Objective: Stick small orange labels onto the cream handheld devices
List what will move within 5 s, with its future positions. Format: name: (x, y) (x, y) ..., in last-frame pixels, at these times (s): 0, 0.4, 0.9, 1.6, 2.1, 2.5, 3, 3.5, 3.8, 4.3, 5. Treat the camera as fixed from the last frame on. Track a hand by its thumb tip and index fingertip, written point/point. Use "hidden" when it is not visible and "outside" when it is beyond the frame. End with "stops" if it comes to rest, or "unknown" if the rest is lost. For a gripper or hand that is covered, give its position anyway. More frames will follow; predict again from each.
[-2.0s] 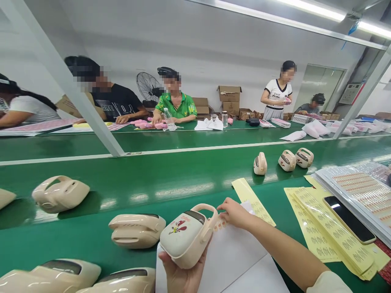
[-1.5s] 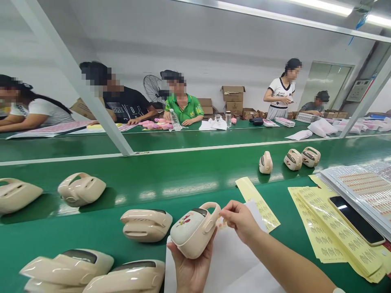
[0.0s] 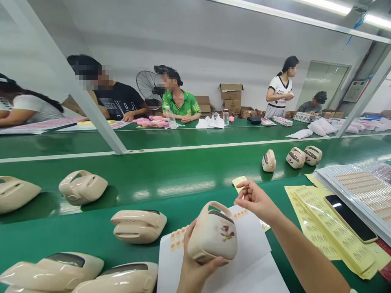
cream handheld device with handle: (213, 235) (228, 246) (227, 245) (228, 245) (226, 244) (228, 251) (195, 238) (195, 236) (189, 233) (192, 235) (198, 234)
left hand: (214, 255)/(197, 224) (227, 259)/(222, 234) (228, 259)/(220, 234) (230, 259)/(223, 232) (230, 259)/(222, 232) (232, 268)/(226, 240) (168, 246)/(187, 224) (171, 246)/(184, 222) (166, 250)/(171, 227) (169, 251)/(178, 226) (178, 240)/(191, 224)
right hand: (234, 201)/(236, 191) (226, 237)/(228, 221) (229, 233)/(233, 226) (230, 233)/(234, 226) (236, 236)/(226, 230) (221, 241)/(217, 212) (216, 232)/(216, 229) (212, 229)/(213, 229) (212, 226)/(213, 223) (211, 223)/(219, 225) (220, 206)/(222, 216)

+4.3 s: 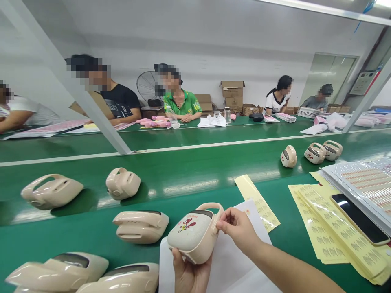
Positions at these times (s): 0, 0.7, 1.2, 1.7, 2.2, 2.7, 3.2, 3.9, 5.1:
cream handheld device with handle: (195, 234) (200, 233) (260, 162) (270, 162) stops
cream handheld device with handle: (121, 280) (121, 280) (121, 280) (121, 280) (130, 278) (136, 248) (177, 234) (178, 239) (217, 273)
left hand: (173, 250)/(181, 225) (181, 239)/(194, 223) (219, 233)/(214, 251) unknown
right hand: (212, 223)/(222, 225) (222, 206)/(225, 216) (265, 158)/(263, 160) (233, 184)/(231, 183) (222, 217)/(220, 222) (204, 211)/(213, 216) (203, 218)/(209, 226) (197, 223)/(213, 215) (216, 256)/(210, 241)

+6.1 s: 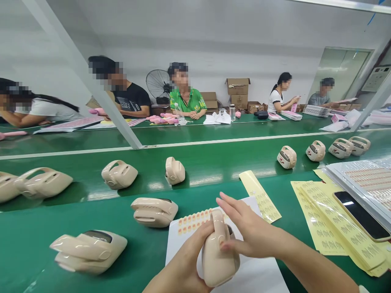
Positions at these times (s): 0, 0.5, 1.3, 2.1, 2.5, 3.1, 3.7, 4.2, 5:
cream handheld device with handle: (220, 255) (229, 234) (271, 159) stops
cream handheld device with handle: (155, 212) (155, 212) (155, 212) (158, 243) (165, 245) (162, 253) (183, 249) (204, 254) (202, 253)
left hand: (213, 287)/(222, 227) (209, 262)/(209, 226) (169, 218)/(162, 197) (152, 227)/(161, 208) (157, 228)/(165, 221) (164, 232)/(170, 225) (148, 240)/(183, 214) unknown
right hand: (223, 251)/(211, 208) (229, 199)/(229, 205) (241, 176)/(239, 173) (192, 221)/(204, 222) (188, 227)/(201, 231) (196, 226)/(191, 225) (215, 201)/(215, 191) (210, 245)/(200, 235) (222, 253)/(198, 241)

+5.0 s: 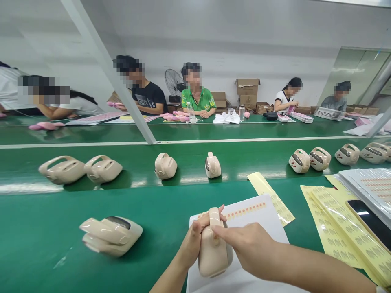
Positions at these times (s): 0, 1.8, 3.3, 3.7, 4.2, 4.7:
cream handheld device with handle: (214, 247) (280, 158) stops
cream handheld device with handle: (112, 235) (119, 232) (163, 259) (189, 250) (196, 256) (194, 256)
left hand: (196, 220)/(227, 222) (116, 222)/(105, 215) (175, 223)/(179, 208) (169, 213)/(195, 203) unknown
right hand: (230, 250)/(208, 235) (250, 170)/(248, 167) (181, 247)/(202, 226) (212, 203)/(214, 192) (204, 244)/(195, 231) (209, 252)/(191, 244)

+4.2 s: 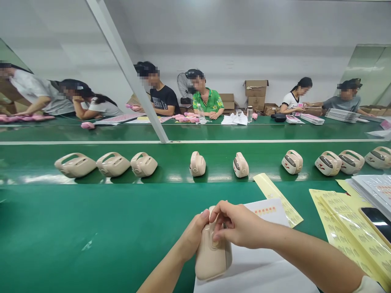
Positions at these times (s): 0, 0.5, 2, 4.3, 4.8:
cream handheld device with handle: hidden (207, 251) (211, 240) (327, 161) (327, 161)
narrow yellow sticker sheet: (278, 199) (278, 199) (278, 199) (281, 198) (291, 206)
right hand: (218, 240)/(211, 227) (222, 248)/(206, 239) (213, 233)/(221, 218) (279, 212)/(278, 200) (281, 194)/(277, 195)

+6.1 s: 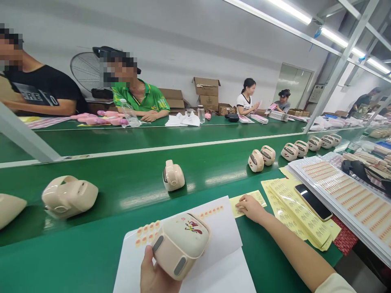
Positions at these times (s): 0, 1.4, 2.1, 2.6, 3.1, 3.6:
cream handheld device with handle: (181, 244) (190, 239) (186, 240) (186, 240) (187, 242) (191, 239)
left hand: (147, 239)/(169, 225) (171, 233)/(170, 223) (168, 236)/(168, 226) (169, 237)/(167, 228) (165, 234)/(181, 221) (179, 235)/(186, 221)
right hand: (240, 209)/(234, 211) (195, 231)/(206, 229) (195, 232)/(200, 232) (194, 234)/(197, 238) (236, 206)/(233, 194) (215, 216)/(217, 197)

